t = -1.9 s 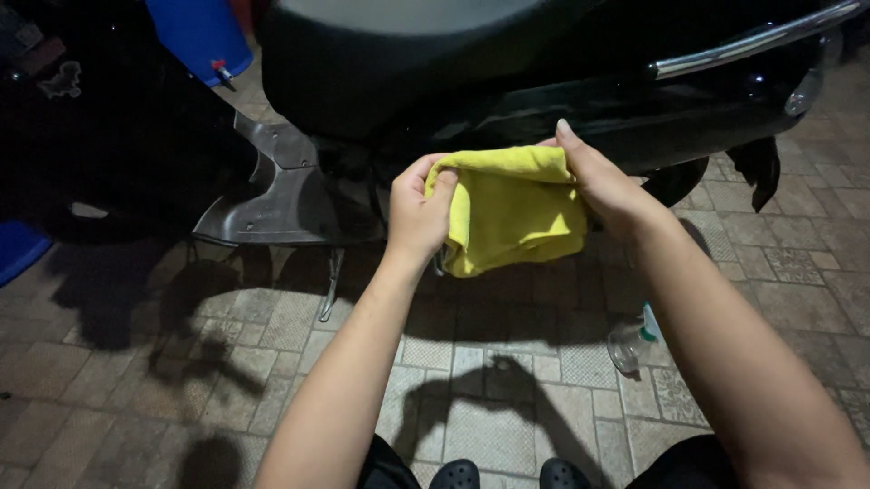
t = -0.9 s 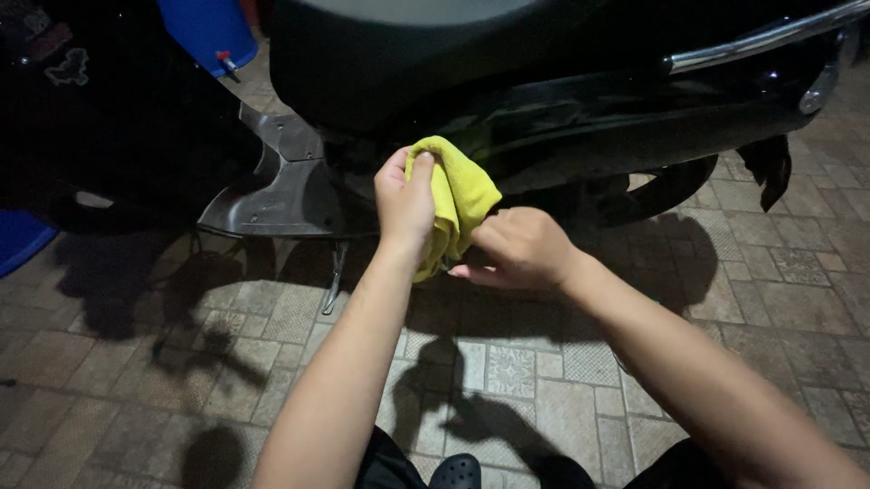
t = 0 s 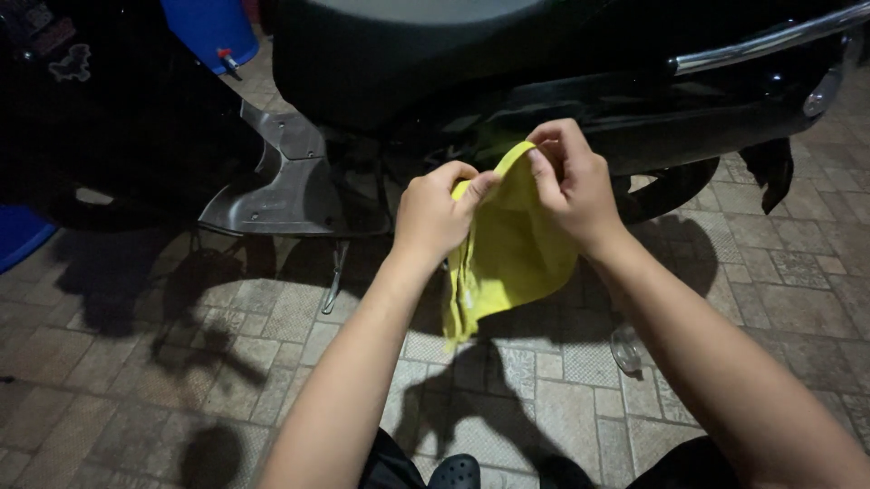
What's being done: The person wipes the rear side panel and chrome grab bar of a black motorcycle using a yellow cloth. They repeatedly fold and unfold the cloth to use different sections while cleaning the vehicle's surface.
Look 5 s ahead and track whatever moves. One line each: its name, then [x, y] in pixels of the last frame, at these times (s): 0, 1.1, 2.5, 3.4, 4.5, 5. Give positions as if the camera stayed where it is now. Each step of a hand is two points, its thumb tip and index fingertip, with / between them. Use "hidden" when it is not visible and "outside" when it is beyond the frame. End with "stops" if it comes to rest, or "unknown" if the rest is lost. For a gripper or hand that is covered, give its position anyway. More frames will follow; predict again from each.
yellow cloth: [510, 247] [522, 251] [496, 202] [514, 167] [576, 198] [522, 194]
left hand: [496, 174]/[481, 180] [458, 211]/[451, 196] [365, 201]/[389, 208] [448, 165]/[433, 136] [559, 202]/[572, 149] [508, 197]/[485, 140]
right hand: [532, 153]/[529, 140] [599, 190]/[588, 148] [637, 161]/[592, 131] [566, 138]/[642, 73] [587, 191]/[618, 139] [547, 208]/[568, 144]

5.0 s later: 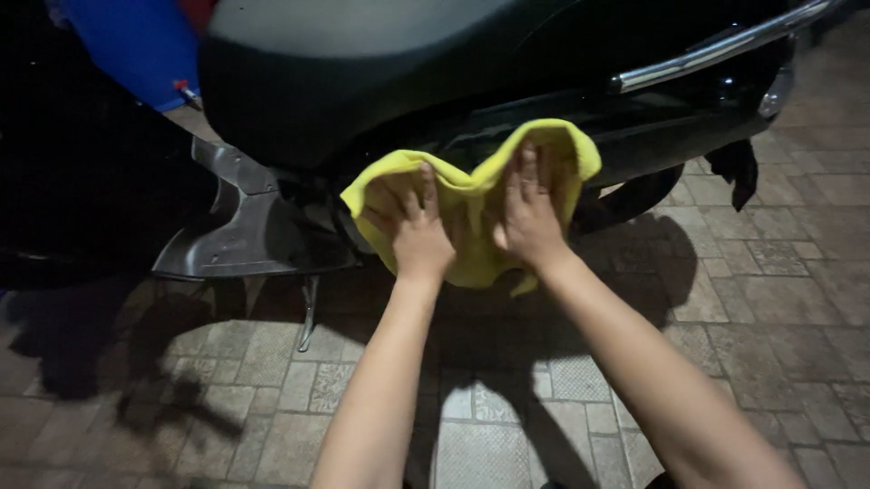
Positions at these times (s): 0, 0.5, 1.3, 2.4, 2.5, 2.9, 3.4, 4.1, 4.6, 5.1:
yellow cloth: [472, 211] [501, 196] [643, 174] [604, 180] [618, 177] [664, 165] [676, 173] [600, 176] [655, 168] [685, 171]
left hand: [461, 213]/[427, 161] [477, 190]/[443, 149] [630, 174]/[629, 118] [586, 181]/[579, 127] [604, 185]/[594, 153] [669, 153]/[664, 108] [654, 184]/[683, 140] [582, 174]/[583, 135] [636, 173]/[638, 150] [710, 157]/[717, 118]
right hand: [499, 221]/[508, 158] [501, 178]/[513, 128] [665, 139]/[699, 80] [594, 163]/[630, 140] [620, 159]/[658, 118] [666, 136]/[714, 88] [701, 142]/[770, 106] [591, 166]/[626, 117] [681, 148]/[729, 90] [694, 143]/[763, 123]

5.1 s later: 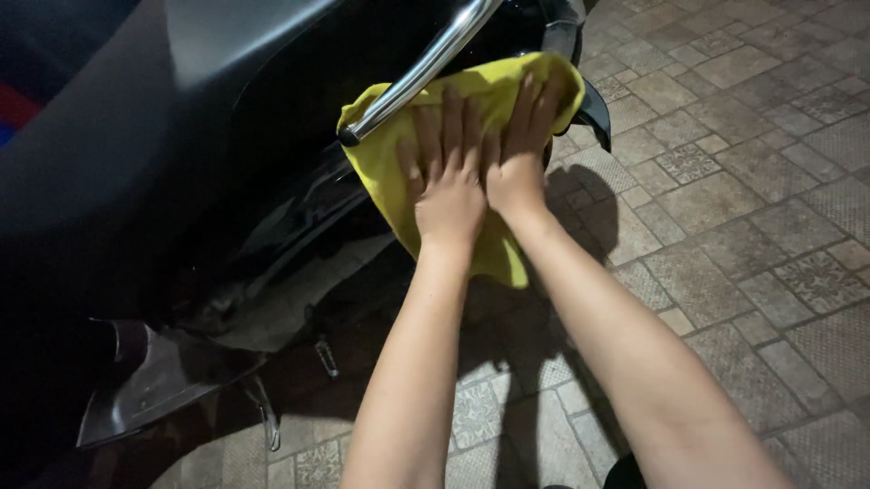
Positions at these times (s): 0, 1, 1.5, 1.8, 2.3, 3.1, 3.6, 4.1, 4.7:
yellow cloth: [478, 156] [378, 227] [383, 216] [411, 181] [461, 152] [438, 193] [384, 223] [432, 173] [445, 175]
left hand: [488, 138]/[470, 97] [366, 229]/[330, 192] [383, 220]/[333, 173] [412, 192]/[381, 161] [458, 166]/[448, 141] [440, 205]/[430, 163] [376, 223]/[330, 175] [439, 182]/[395, 125] [444, 174]/[429, 129]
right hand: [486, 115]/[535, 74] [378, 221]/[389, 156] [380, 195]/[397, 136] [421, 154]/[443, 77] [485, 128]/[484, 49] [445, 181]/[466, 126] [385, 188]/[387, 127] [442, 137]/[446, 68] [460, 148]/[495, 95]

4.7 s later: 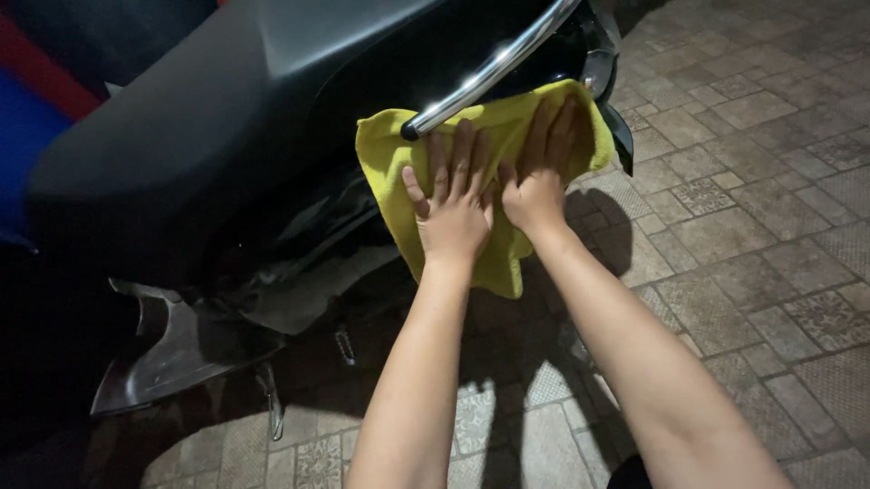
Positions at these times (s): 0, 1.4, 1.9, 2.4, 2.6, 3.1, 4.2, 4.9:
yellow cloth: [489, 179] [323, 272] [339, 255] [407, 226] [411, 230] [344, 274] [393, 229] [372, 266]
left hand: [491, 177]/[485, 133] [315, 284]/[270, 241] [331, 263]/[259, 218] [393, 230]/[342, 176] [392, 228]/[351, 178] [335, 279]/[287, 244] [387, 216]/[351, 173] [373, 267]/[345, 233]
right hand: [503, 157]/[543, 110] [330, 258]/[323, 203] [343, 233]/[342, 165] [418, 200]/[449, 132] [425, 196]/[460, 138] [362, 268]/[341, 227] [387, 211]/[393, 146] [371, 252]/[370, 204]

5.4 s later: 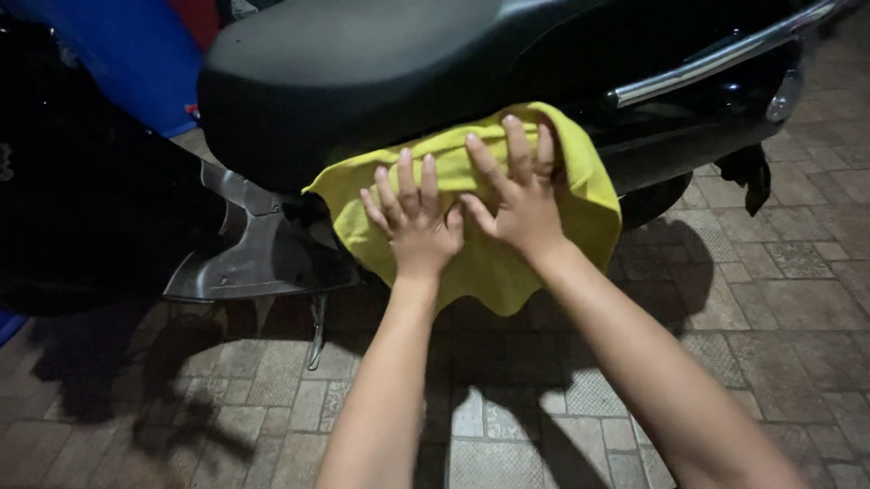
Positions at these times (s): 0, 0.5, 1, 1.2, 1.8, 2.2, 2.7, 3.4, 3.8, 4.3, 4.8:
yellow cloth: [469, 211] [540, 192] [589, 187] [579, 199] [484, 225] [447, 234] [413, 230] [432, 206] [486, 205] [443, 240] [404, 240]
left hand: [460, 203]/[432, 158] [530, 182]/[520, 128] [596, 163]/[586, 122] [585, 183]/[592, 141] [481, 225]/[467, 188] [445, 230]/[422, 194] [415, 227]/[379, 187] [428, 185]/[391, 145] [482, 183]/[457, 151] [434, 238]/[414, 204] [398, 226]/[358, 195]
right hand: [459, 197]/[466, 141] [544, 177]/[562, 120] [595, 164]/[650, 111] [579, 173]/[632, 125] [480, 217]/[507, 167] [445, 223]/[461, 177] [407, 220]/[419, 171] [425, 181]/[436, 125] [485, 183]/[509, 128] [446, 227]/[456, 186] [397, 224]/[397, 178]

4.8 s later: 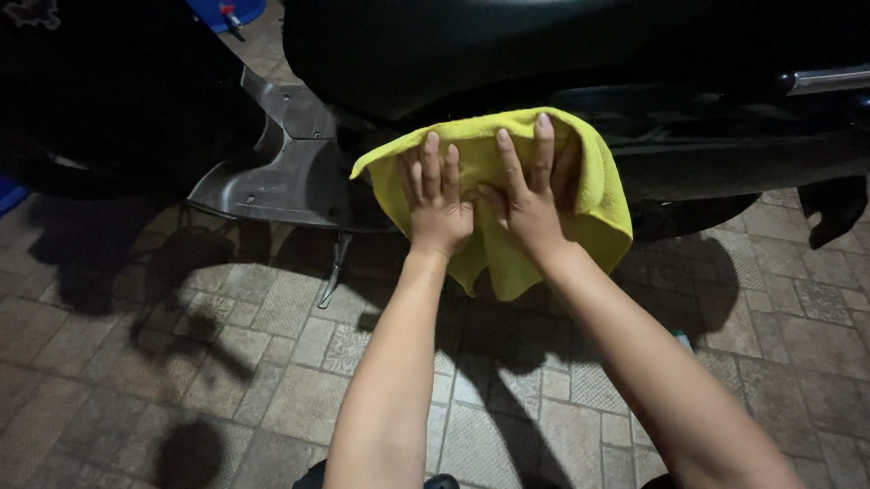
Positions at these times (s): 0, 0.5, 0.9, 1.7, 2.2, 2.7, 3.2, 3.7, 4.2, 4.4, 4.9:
yellow cloth: [487, 201] [520, 183] [565, 175] [528, 212] [504, 197] [529, 172] [585, 170] [549, 197] [499, 203] [498, 193] [518, 172]
left hand: [483, 186]/[455, 145] [507, 162]/[484, 112] [554, 153]/[545, 103] [524, 206]/[512, 165] [491, 190]/[467, 143] [513, 154]/[491, 103] [579, 161]/[573, 106] [541, 198]/[539, 159] [498, 201]/[471, 154] [494, 192]/[463, 139] [500, 157]/[481, 102]
right hand: [479, 184]/[498, 135] [513, 157]/[537, 103] [572, 157]/[607, 97] [532, 208]/[564, 163] [500, 180]/[515, 133] [522, 155]/[551, 98] [589, 160]/[639, 105] [550, 189]/[597, 138] [500, 196]/[517, 152] [491, 179]/[509, 129] [516, 151]/[541, 91]

